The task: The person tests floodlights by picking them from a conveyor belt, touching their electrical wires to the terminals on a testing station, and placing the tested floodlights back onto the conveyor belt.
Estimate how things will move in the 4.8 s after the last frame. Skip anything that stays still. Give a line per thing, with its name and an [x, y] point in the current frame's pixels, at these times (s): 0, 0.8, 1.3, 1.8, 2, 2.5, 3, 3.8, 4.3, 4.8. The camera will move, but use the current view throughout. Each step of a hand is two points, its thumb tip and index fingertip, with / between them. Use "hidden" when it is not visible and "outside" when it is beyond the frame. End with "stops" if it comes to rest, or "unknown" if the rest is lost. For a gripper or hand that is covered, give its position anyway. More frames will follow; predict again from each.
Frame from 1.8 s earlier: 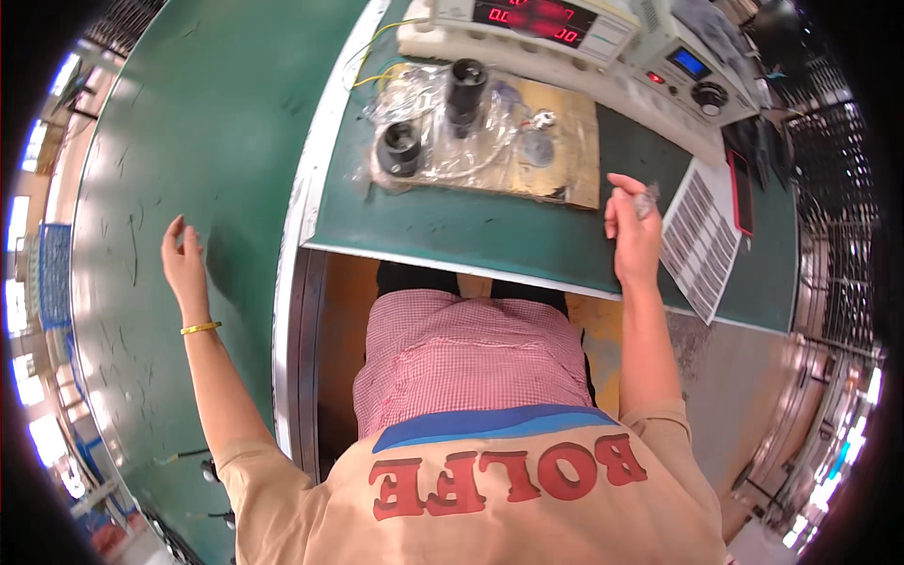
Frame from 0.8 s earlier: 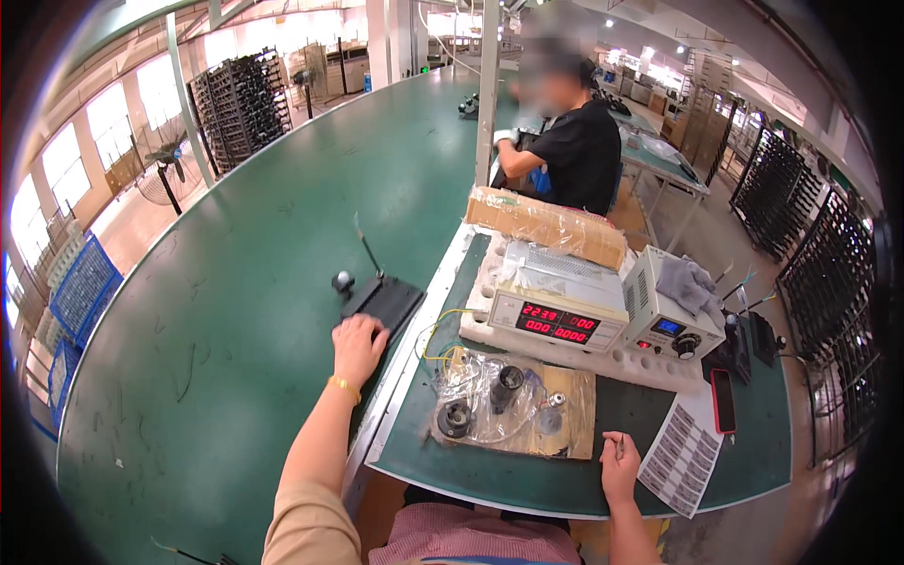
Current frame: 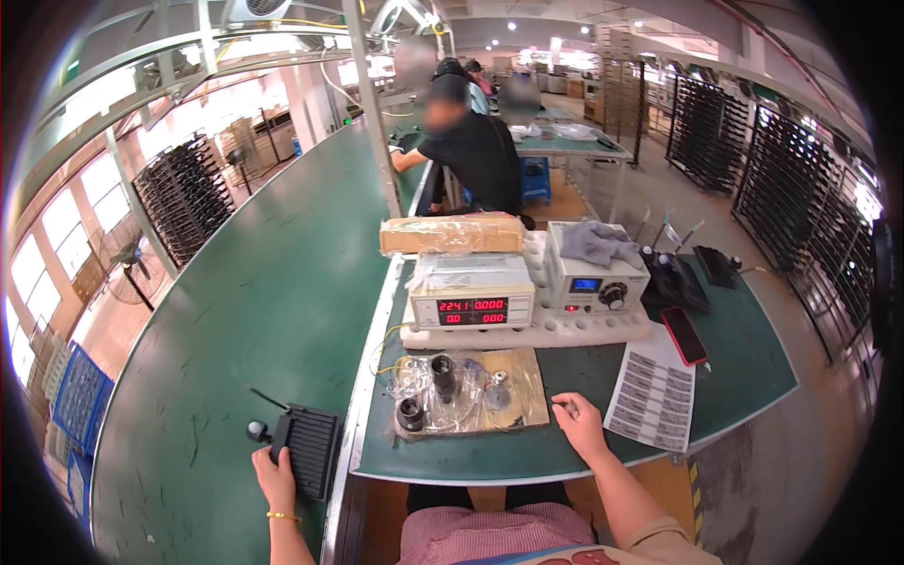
black floodlight with motion sensor: [307, 451] [515, 494] [513, 481] [512, 479] [512, 479] [515, 477] [514, 477] [516, 477] [514, 476] [451, 514]
left hand: [284, 452]/[274, 451] [492, 489]/[483, 470] [499, 475]/[488, 455] [503, 474]/[490, 454] [503, 474]/[490, 453] [503, 473]/[490, 453] [505, 473]/[491, 453] [505, 472]/[491, 453] [504, 471]/[491, 452] [434, 510]/[419, 490]
right hand: [559, 406]/[557, 402] [536, 401]/[518, 412] [528, 387]/[536, 395] [517, 388]/[533, 390] [516, 387]/[532, 389] [516, 385]/[530, 386] [515, 385]/[530, 386] [516, 385]/[529, 386] [515, 384]/[527, 382] [554, 371]/[548, 385]

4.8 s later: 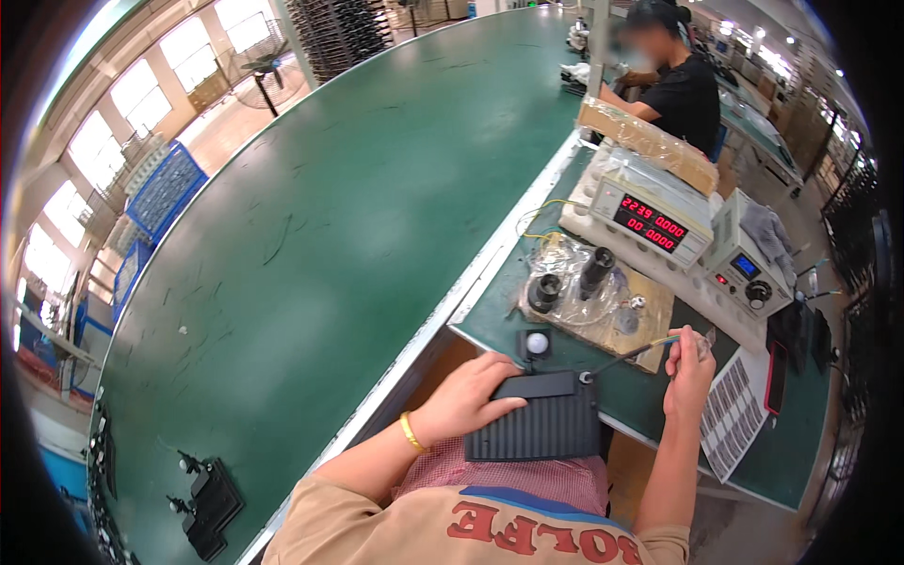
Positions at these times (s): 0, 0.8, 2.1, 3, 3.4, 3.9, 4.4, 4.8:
black floodlight with motion sensor: [533, 417] [263, 466] [255, 479] stops
black floodlight with motion sensor: hidden hidden hidden [599, 79] [599, 79] [442, 234] [372, 336] [375, 337]
left hand: [518, 404]/[515, 375] [242, 445]/[238, 443] [420, 253]/[415, 253] [438, 235]/[439, 242] [453, 233]/[451, 221] [478, 218]/[472, 213] [341, 332]/[333, 329] [353, 332]/[338, 324]
right hand: [693, 327]/[679, 337] [699, 344]/[688, 353] [688, 353]/[680, 362] [671, 357]/[672, 367] [671, 358]/[671, 364] [676, 360]/[674, 366] [679, 355]/[675, 363] [682, 350]/[678, 352]

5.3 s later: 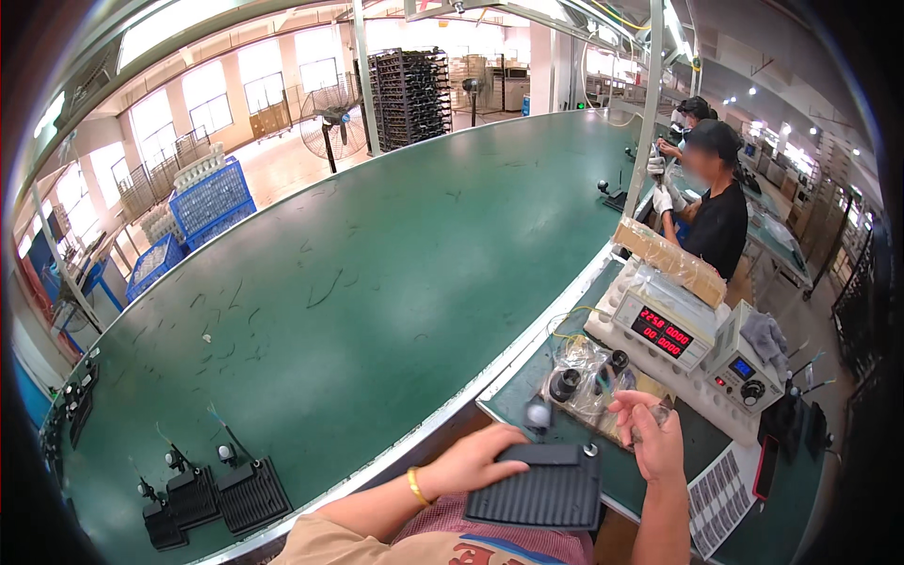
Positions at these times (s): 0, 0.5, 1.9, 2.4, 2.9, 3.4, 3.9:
black floodlight with motion sensor: [535, 487] [566, 510] [595, 471] [595, 470] [594, 474] [593, 476] [569, 483]
left hand: [521, 468]/[524, 444] [562, 493]/[568, 470] [579, 474]/[582, 451] [579, 474]/[583, 450] [579, 474]/[583, 450] [581, 476]/[582, 452] [561, 478]/[564, 452]
right hand: [638, 408]/[624, 403] [672, 424]/[678, 423] [647, 414]/[650, 416] [647, 415]/[650, 416] [646, 415]/[649, 416] [646, 415]/[651, 415] [682, 417]/[682, 401]

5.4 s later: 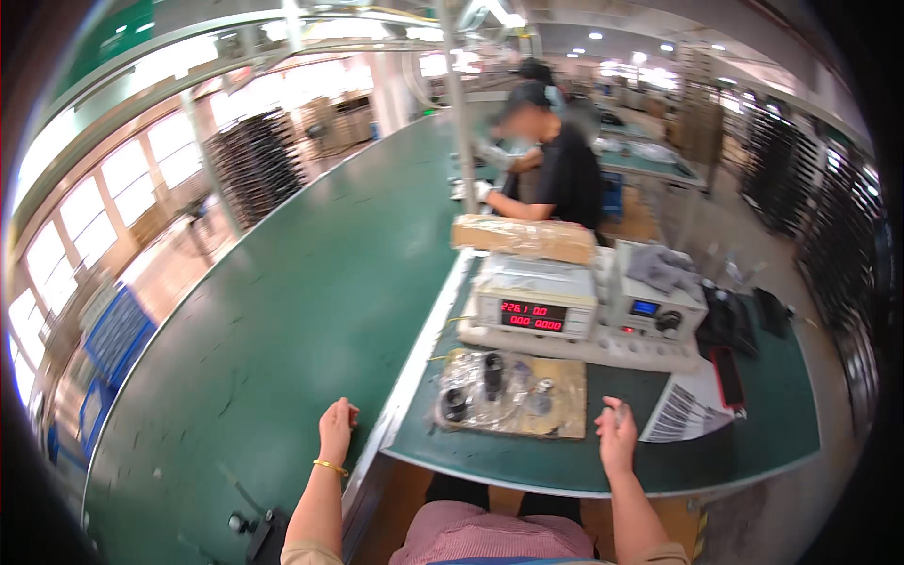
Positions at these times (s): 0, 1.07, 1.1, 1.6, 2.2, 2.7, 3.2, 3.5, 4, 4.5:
black floodlight with motion sensor: hidden hidden hidden [459, 193] [459, 193] [386, 339] [336, 434] [337, 437] [470, 512] [516, 508]
left hand: [344, 402]/[357, 416] [371, 374]/[377, 390] [372, 375]/[377, 390] [372, 375]/[377, 391] [391, 344]/[388, 332] [392, 362]/[387, 360] [325, 440]/[310, 434] [324, 432]/[309, 429] [458, 496]/[449, 475] [504, 495]/[495, 475]
right hand: [608, 410]/[606, 401] [601, 415]/[598, 412] [601, 415]/[598, 412] [599, 416]/[597, 414] [599, 418]/[597, 414] [601, 417]/[599, 415] [595, 417]/[593, 414] [596, 416]/[593, 414] [528, 412]/[515, 408] [556, 412]/[551, 420]

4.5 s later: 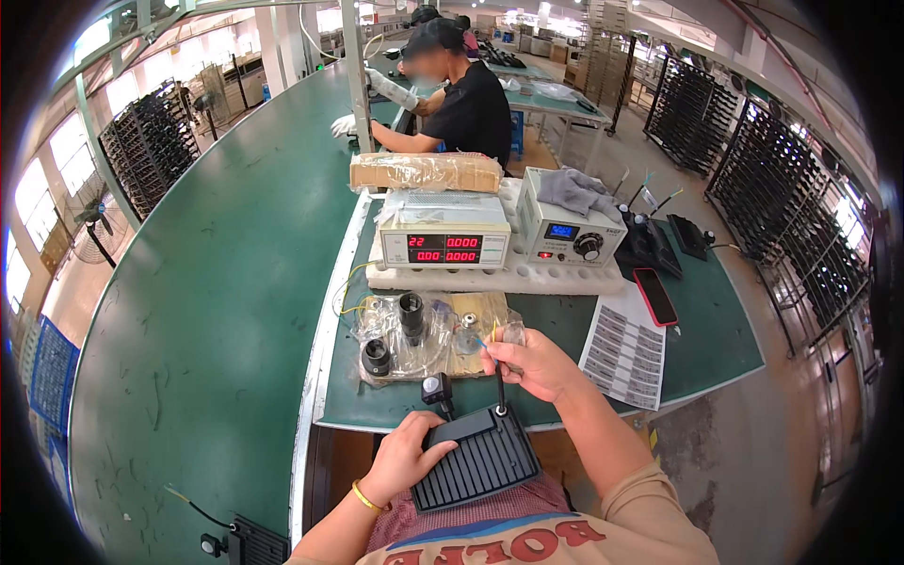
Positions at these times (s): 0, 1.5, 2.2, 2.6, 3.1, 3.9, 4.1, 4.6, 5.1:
black floodlight with motion sensor: [473, 458] [473, 431] [473, 430] [463, 442] [367, 498] [238, 492] [243, 495] outside outside
left hand: [455, 446]/[439, 426] [467, 425]/[449, 405] [468, 425]/[451, 406] [463, 428]/[447, 410] [383, 469]/[361, 450] [263, 433]/[253, 429] [266, 435]/[257, 442] [239, 520]/[238, 531] [231, 469]/[228, 477]
right hand: [490, 346]/[485, 357] [488, 330]/[496, 329] [488, 330]/[497, 329] [503, 318]/[520, 321] [531, 310]/[523, 320] [543, 340]/[534, 339] [541, 343]/[533, 342] [537, 345]/[529, 344] [526, 361]/[522, 362]

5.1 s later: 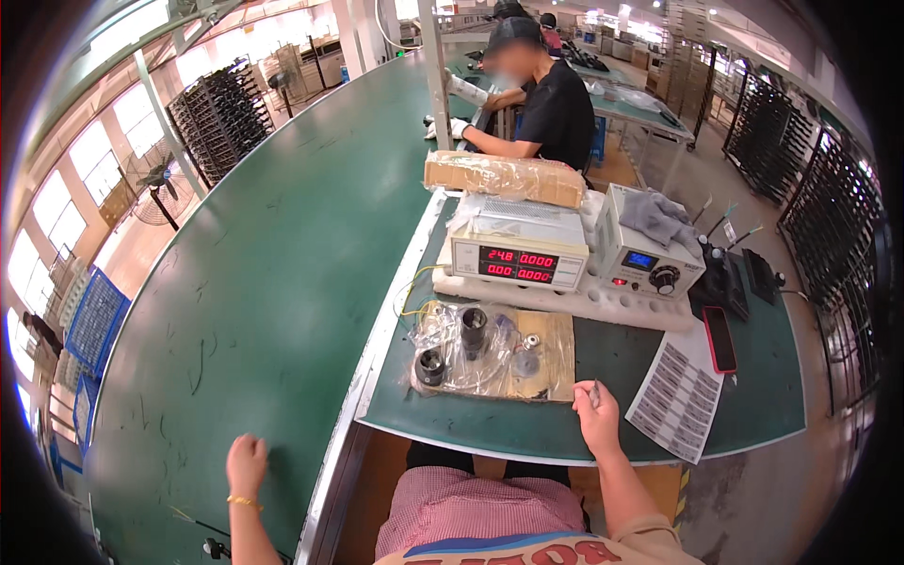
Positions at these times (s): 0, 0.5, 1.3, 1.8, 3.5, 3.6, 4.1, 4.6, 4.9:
black floodlight with motion sensor: [446, 133] [446, 133] [370, 245] [322, 348] [519, 464] [519, 461] stops
left hand: [263, 446]/[259, 451] [358, 331]/[356, 335] [388, 274]/[381, 261] [331, 376]/[324, 378] [504, 452]/[494, 430] stops
right hand: [580, 391]/[577, 390] [580, 393]/[579, 397] [582, 392]/[580, 398] [580, 392]/[579, 398] [561, 358]/[572, 363] [561, 351]/[576, 358] [551, 352]/[565, 358] stops

